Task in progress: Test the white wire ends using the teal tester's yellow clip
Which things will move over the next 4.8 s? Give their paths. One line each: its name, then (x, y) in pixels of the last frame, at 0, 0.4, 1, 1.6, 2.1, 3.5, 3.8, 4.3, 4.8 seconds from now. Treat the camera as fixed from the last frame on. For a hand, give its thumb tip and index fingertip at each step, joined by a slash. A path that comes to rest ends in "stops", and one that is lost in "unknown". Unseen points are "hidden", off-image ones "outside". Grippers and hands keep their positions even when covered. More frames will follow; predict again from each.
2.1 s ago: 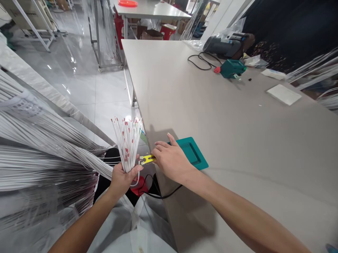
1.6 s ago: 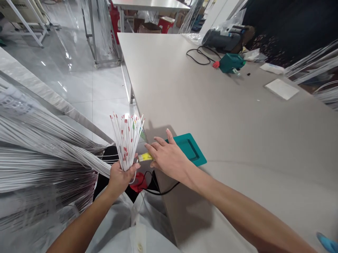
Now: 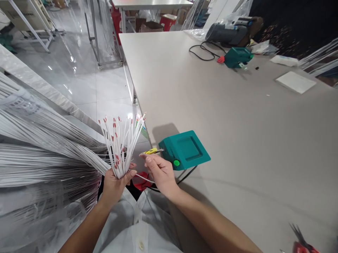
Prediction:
bundle of white wires with red tips: (121, 152) (129, 156) (109, 151) (113, 149) (126, 153) (116, 153) (118, 153) stops
left hand: (135, 171)/(133, 168) (140, 180)/(135, 180) (124, 162)/(123, 162) (130, 164)/(129, 164) (137, 171)/(134, 166) (130, 174)/(127, 172) (131, 172)/(127, 169) (132, 173)/(131, 173) (135, 171)/(137, 173)
right hand: (147, 158)/(141, 162) (137, 167)/(136, 170) (137, 169)/(138, 178) (133, 176)/(129, 175) (138, 166)/(138, 170) (133, 174)/(131, 173) (134, 169)/(130, 170) (134, 168)/(132, 169) (137, 166)/(134, 168)

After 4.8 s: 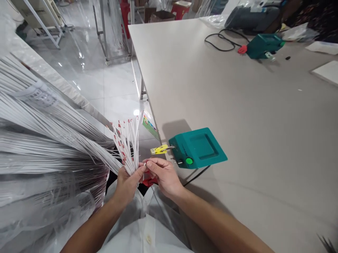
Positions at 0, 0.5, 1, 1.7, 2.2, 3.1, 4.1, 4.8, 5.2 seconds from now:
bundle of white wires with red tips: (128, 149) (131, 151) (127, 149) (129, 149) (129, 144) (137, 137) (137, 139) (128, 144) (134, 148)
left hand: (144, 166)/(146, 169) (145, 168)/(144, 168) (141, 166)/(141, 165) (142, 167)/(141, 167) (142, 161)/(142, 158) (150, 155)/(149, 146) (153, 158)/(149, 148) (142, 163)/(142, 160) (145, 169)/(145, 168)
right hand: (147, 161)/(144, 163) (150, 168)/(150, 171) (147, 164)/(145, 161) (148, 163)/(145, 164) (159, 161)/(157, 160) (167, 147)/(166, 150) (164, 154)/(160, 139) (155, 164)/(149, 160) (148, 166)/(147, 167)

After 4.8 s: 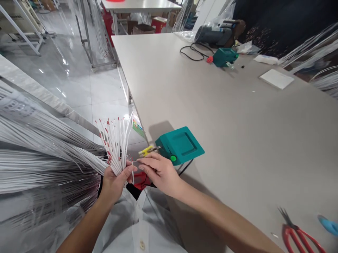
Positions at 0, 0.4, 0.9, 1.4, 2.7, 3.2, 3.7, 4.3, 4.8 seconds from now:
bundle of white wires with red tips: (116, 149) (122, 153) (120, 151) (127, 155) (103, 151) (107, 152) (121, 153) (120, 156) (124, 155)
left hand: (131, 166)/(131, 164) (134, 172)/(135, 171) (133, 169)/(133, 166) (140, 174)/(135, 181) (117, 159)/(119, 157) (123, 164)/(124, 163) (135, 170)/(134, 168) (132, 172)/(133, 174) (131, 178)/(131, 179)
right hand: (142, 166)/(137, 162) (136, 168)/(136, 169) (149, 157)/(145, 153) (133, 169)/(137, 172) (130, 186)/(132, 192) (135, 174)/(126, 169) (137, 164)/(134, 169) (138, 166)/(135, 166) (134, 178)/(133, 180)

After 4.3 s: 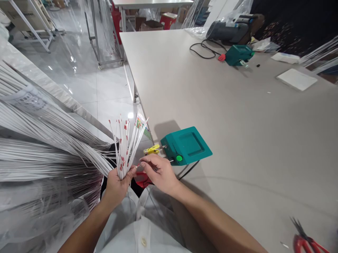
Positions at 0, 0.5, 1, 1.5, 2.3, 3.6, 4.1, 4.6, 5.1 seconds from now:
bundle of white wires with red tips: (125, 153) (129, 151) (122, 149) (125, 152) (124, 153) (133, 153) (129, 143) (131, 140) (135, 140)
left hand: (137, 169)/(137, 171) (136, 175)/(135, 176) (134, 170)/(132, 169) (138, 171)/(136, 177) (136, 170)/(136, 177) (140, 173)/(137, 176) (140, 160)/(140, 153) (143, 157)/(142, 150) (147, 160)/(145, 154)
right hand: (143, 163)/(140, 163) (139, 175)/(138, 177) (139, 167)/(136, 168) (138, 165)/(136, 169) (141, 168)/(137, 167) (144, 171)/(144, 174) (160, 151)/(155, 143) (159, 147)/(161, 150) (159, 147)/(160, 148)

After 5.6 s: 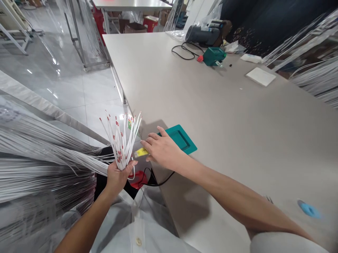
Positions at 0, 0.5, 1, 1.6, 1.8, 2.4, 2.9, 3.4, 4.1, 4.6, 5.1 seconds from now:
bundle of white wires with red tips: (122, 145) (114, 150) (121, 154) (115, 154) (123, 156) (97, 155) (105, 153) (118, 157) (118, 158) (115, 156) (116, 155)
left hand: (136, 163)/(132, 164) (131, 166)/(128, 166) (136, 173)/(132, 173) (128, 170)/(127, 169) (130, 175)/(130, 178) (114, 163)/(115, 167) (123, 166)/(121, 165) (130, 172)/(129, 169) (130, 177)/(131, 173) (126, 180)/(125, 176) (125, 176)/(125, 178)
right hand: (146, 156)/(142, 142) (141, 167)/(135, 165) (134, 168)/(133, 171) (135, 163)/(130, 159) (134, 161)/(133, 164) (130, 168)/(129, 172) (128, 175)/(123, 176) (133, 166)/(132, 171) (131, 177)/(128, 171) (129, 180)/(127, 181) (132, 170)/(129, 172)

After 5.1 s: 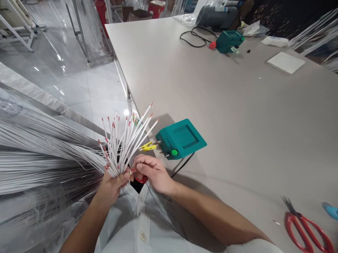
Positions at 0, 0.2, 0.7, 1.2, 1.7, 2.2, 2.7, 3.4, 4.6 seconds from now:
bundle of white wires with red tips: (120, 150) (121, 150) (119, 149) (118, 147) (116, 148) (121, 149) (117, 149) (125, 154) (118, 144)
left hand: (130, 172)/(129, 173) (131, 171)/(130, 172) (132, 169)/(130, 168) (131, 166)/(129, 165) (130, 165)/(128, 164) (133, 167)/(133, 168) (131, 166)/(131, 166) (135, 171)/(134, 173) (132, 160)/(133, 155)
right hand: (137, 166)/(134, 168) (135, 170)/(132, 168) (135, 166)/(131, 167) (136, 164)/(134, 162) (135, 162)/(134, 167) (137, 161)/(136, 166) (139, 164)/(135, 158) (140, 170)/(138, 172) (153, 147)/(147, 142)

